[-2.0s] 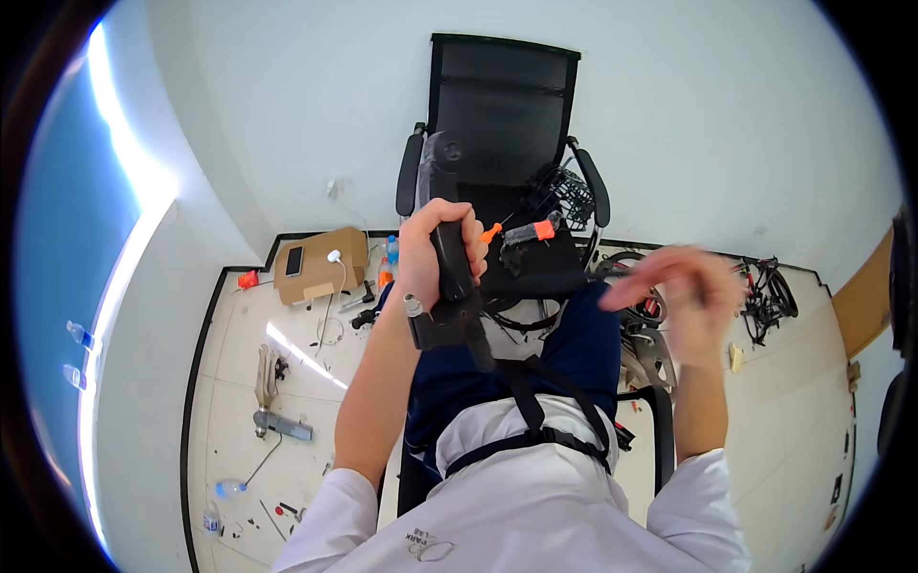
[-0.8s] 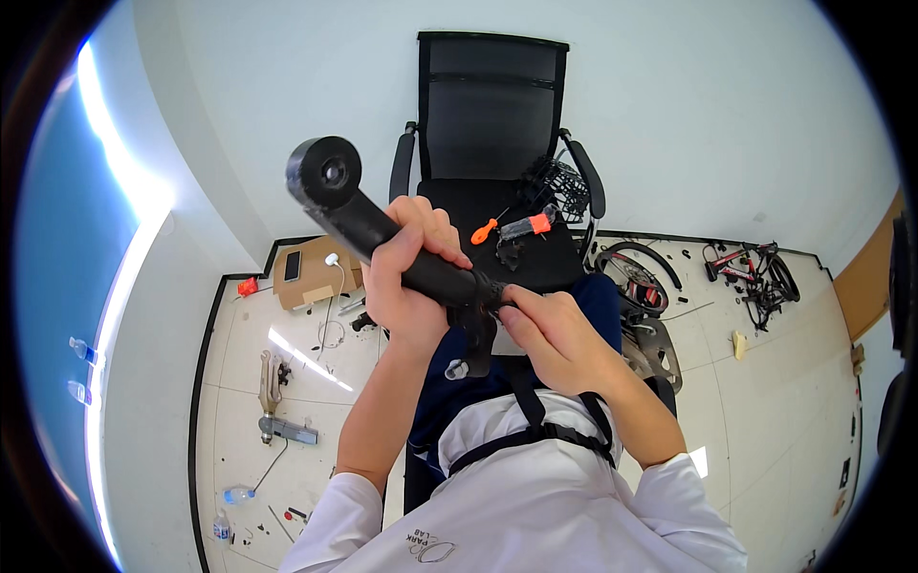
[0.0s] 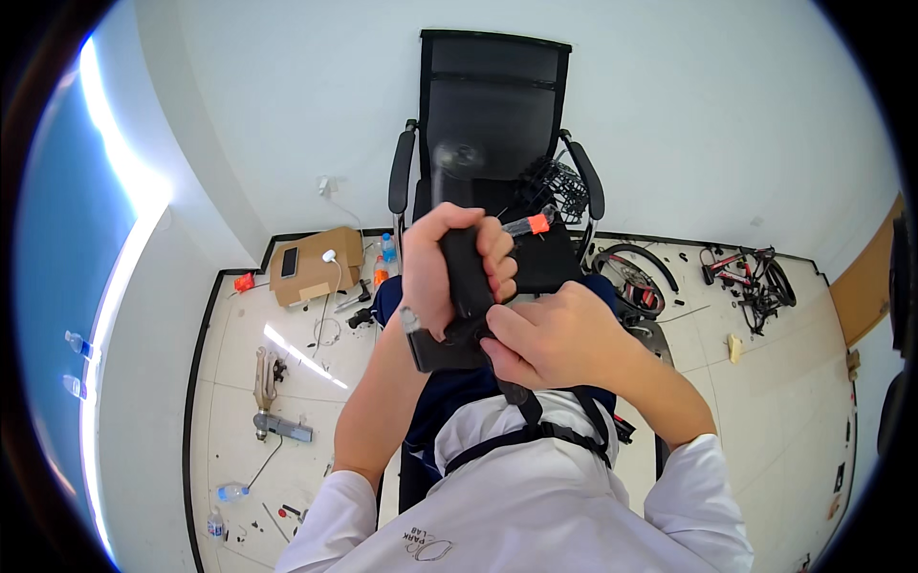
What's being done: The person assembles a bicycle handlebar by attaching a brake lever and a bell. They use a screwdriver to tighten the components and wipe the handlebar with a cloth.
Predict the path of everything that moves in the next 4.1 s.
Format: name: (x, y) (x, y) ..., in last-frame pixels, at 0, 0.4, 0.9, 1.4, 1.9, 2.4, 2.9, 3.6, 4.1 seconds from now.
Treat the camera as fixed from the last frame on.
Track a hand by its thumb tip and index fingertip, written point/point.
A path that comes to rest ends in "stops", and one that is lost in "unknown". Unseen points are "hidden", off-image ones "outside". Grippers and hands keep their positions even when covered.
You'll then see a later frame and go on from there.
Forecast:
black handlebar stem with bracket: (465, 275) (448, 268) (450, 277) (443, 257) (485, 284) (490, 284) (492, 287) (486, 277) (465, 270)
thin black hex key: hidden hidden hidden hidden (505, 328) hidden hidden hidden (510, 283)
left hand: (472, 208)/(469, 252) (419, 201)/(437, 239) (482, 256)/(467, 261) (480, 245)/(469, 245) (496, 213)/(490, 253) (497, 213)/(496, 250) (500, 217)/(495, 253) (478, 212)/(481, 242) (449, 199)/(454, 232)
right hand: (490, 338)/(520, 330) (496, 318)/(513, 309) (488, 270)/(493, 302) (512, 284)/(524, 313) (513, 340)/(544, 339) (510, 337)/(539, 340) (507, 326)/(539, 324) (512, 317)/(535, 312) (510, 292)/(529, 293)

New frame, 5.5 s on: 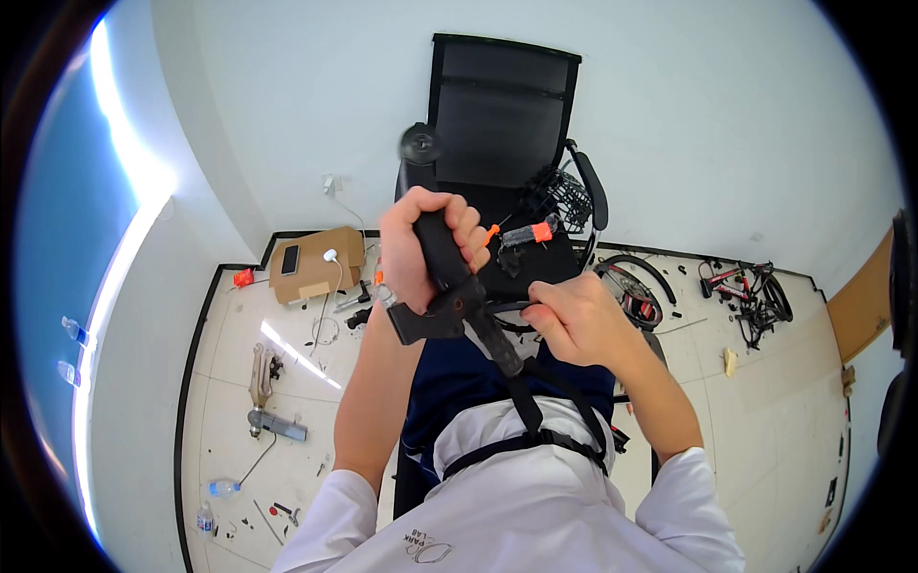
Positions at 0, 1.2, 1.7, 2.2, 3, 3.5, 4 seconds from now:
black handlebar stem with bracket: (448, 264) (466, 271) (446, 251) (447, 252) (433, 263) (423, 251) (435, 249)
thin black hex key: (512, 305) (501, 301) (493, 283) (487, 268) (502, 284) (496, 275) (502, 282)
left hand: (440, 191)/(441, 226) (464, 204)/(463, 236) (421, 196)/(428, 215) (436, 206)/(427, 222) (416, 242)/(418, 247) (397, 211)/(405, 228) (404, 187)/(412, 219)
right hand: (517, 314)/(548, 318) (504, 317)/(538, 323) (495, 276)/(507, 305) (491, 267)/(504, 314) (499, 296)/(504, 318) (493, 288)/(505, 319) (492, 296)/(531, 304)

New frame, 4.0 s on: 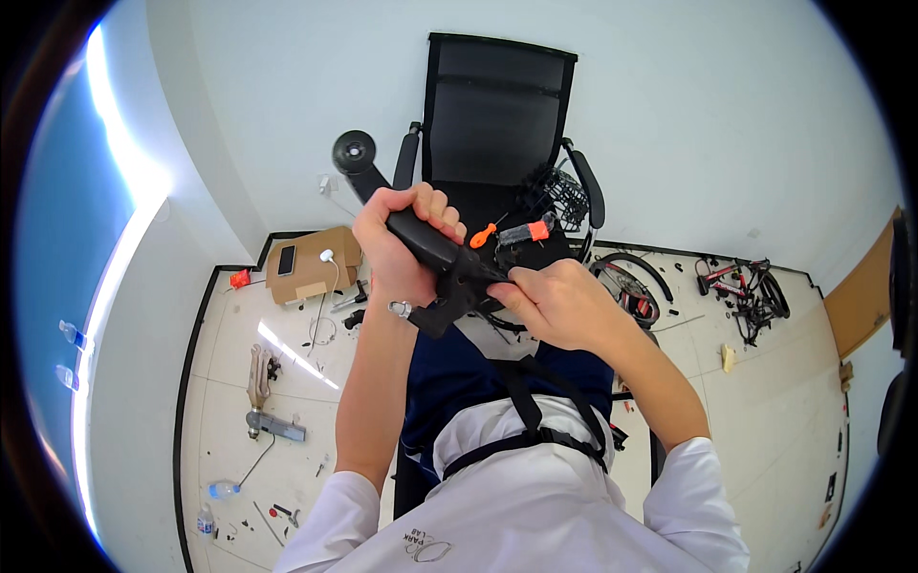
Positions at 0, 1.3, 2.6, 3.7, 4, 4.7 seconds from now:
black handlebar stem with bracket: (433, 249) (467, 265) (428, 260) (501, 295) stops
thin black hex key: (501, 282) (508, 303) (541, 297) (520, 333) stops
left hand: (402, 188)/(410, 220) (458, 208)/(459, 239) (399, 203)/(411, 230) (522, 234)/(512, 259) (520, 238)/(513, 255) (524, 234)/(521, 260)
right hand: (490, 297)/(529, 304) (503, 318)/(532, 314) (569, 298)/(574, 335) (512, 350)/(556, 327) (516, 349)/(556, 319) (519, 349)/(554, 313)

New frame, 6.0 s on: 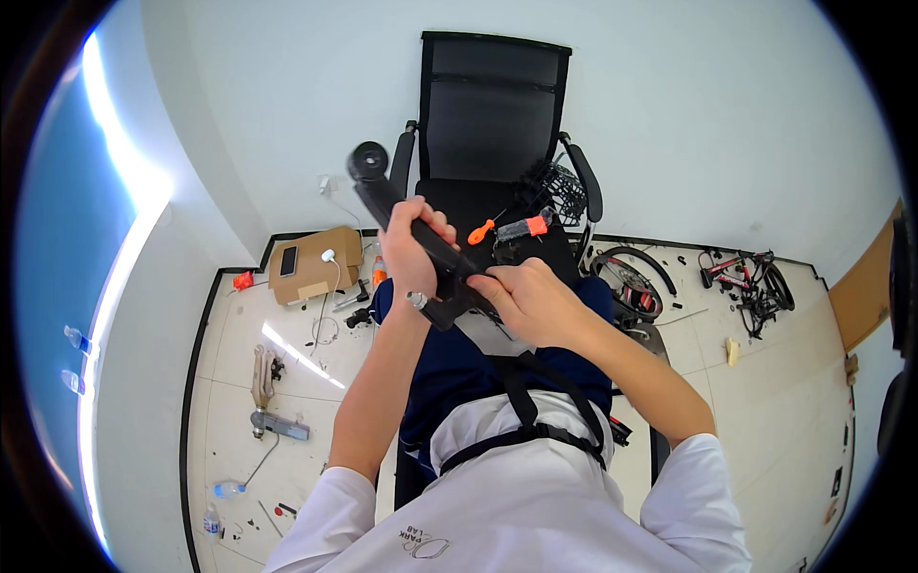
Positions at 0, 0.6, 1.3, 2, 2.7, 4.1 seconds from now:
black handlebar stem with bracket: (439, 252) (423, 245) (468, 219) (466, 217) (467, 233) (529, 264)
left hand: (417, 196)/(423, 222) (404, 202)/(426, 210) (504, 247)/(484, 182) (484, 233)/(480, 183) (441, 234)/(456, 168) (519, 331)/(514, 333)
right hand: (471, 281)/(497, 304) (477, 285)/(487, 314) (506, 247)/(520, 305) (488, 251)/(502, 302) (535, 265)/(557, 315) (567, 224)/(623, 223)

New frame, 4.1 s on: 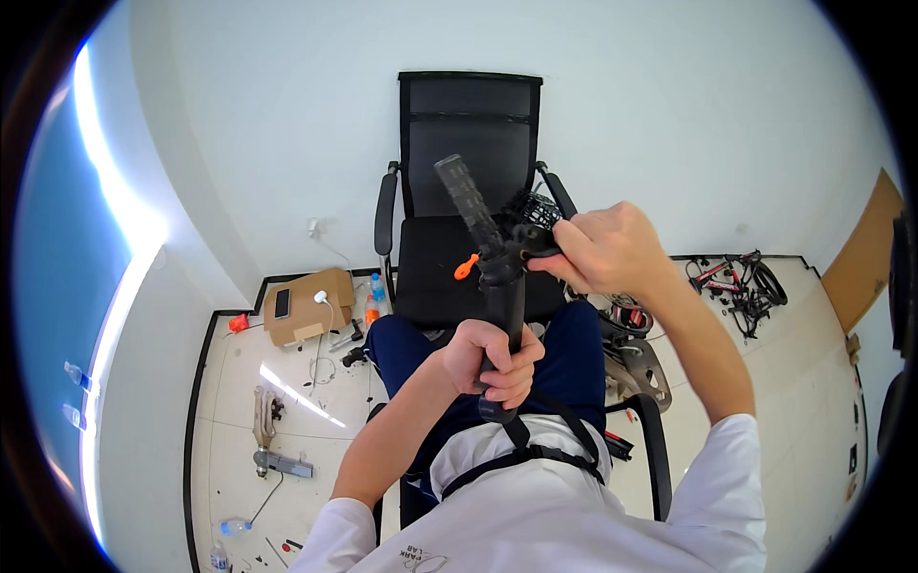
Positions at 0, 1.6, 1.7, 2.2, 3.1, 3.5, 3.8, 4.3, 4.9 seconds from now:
black handlebar stem with bracket: (503, 298) (416, 299) (419, 303) (481, 350) (433, 315) (432, 308) (429, 310) (434, 311) (425, 307)
thin black hex key: (542, 254) hidden hidden (512, 386) (485, 347) (472, 329) (483, 331) (468, 306) (491, 318)
left hand: (498, 360)/(495, 363) (373, 231)/(378, 266) (378, 233)/(381, 268) (492, 273)/(481, 302) (414, 242)/(410, 269) (406, 235)/(404, 266) (399, 236)/(398, 266) (403, 237)/(402, 269) (381, 232)/(383, 266)
right hand: (536, 257)/(589, 251) (463, 317)/(494, 330) (463, 326)/(499, 332) (503, 398)/(527, 358) (479, 357)/(470, 343) (501, 350)/(479, 339) (493, 347)/(476, 330) (484, 331)/(477, 319) (518, 344)/(490, 335)

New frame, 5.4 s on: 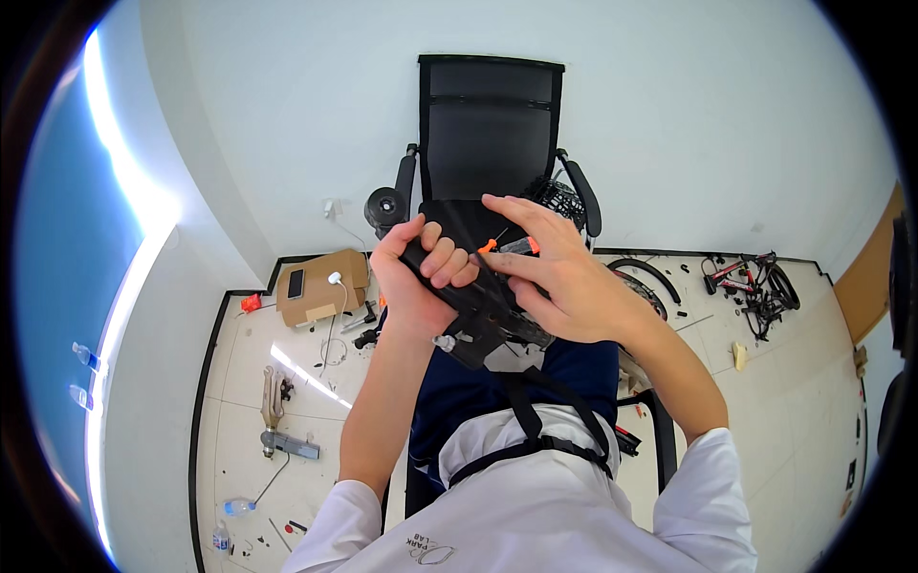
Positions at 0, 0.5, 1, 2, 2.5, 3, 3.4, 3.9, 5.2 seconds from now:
black handlebar stem with bracket: (453, 294) (436, 286) (453, 293) (453, 296) (443, 289) (439, 285) (446, 285) (429, 283) (439, 292)
thin black hex key: (476, 254) (523, 307) (459, 264) (516, 293) (510, 344) (522, 277) (505, 312) (519, 339) (502, 262)
left hand: (416, 215)/(418, 250) (386, 213)/(389, 246) (413, 217)/(417, 250) (410, 214)/(412, 249) (396, 214)/(402, 246) (390, 214)/(398, 247) (392, 220)/(400, 250) (372, 219)/(381, 249) (383, 220)/(393, 253)
right hand: (521, 286)/(491, 264) (558, 365)/(512, 319) (501, 310)/(481, 274) (567, 323)/(522, 299) (548, 356)/(523, 339) (553, 301)/(532, 288) (536, 257)/(504, 300) (558, 289)/(544, 327) (542, 277)/(524, 271)

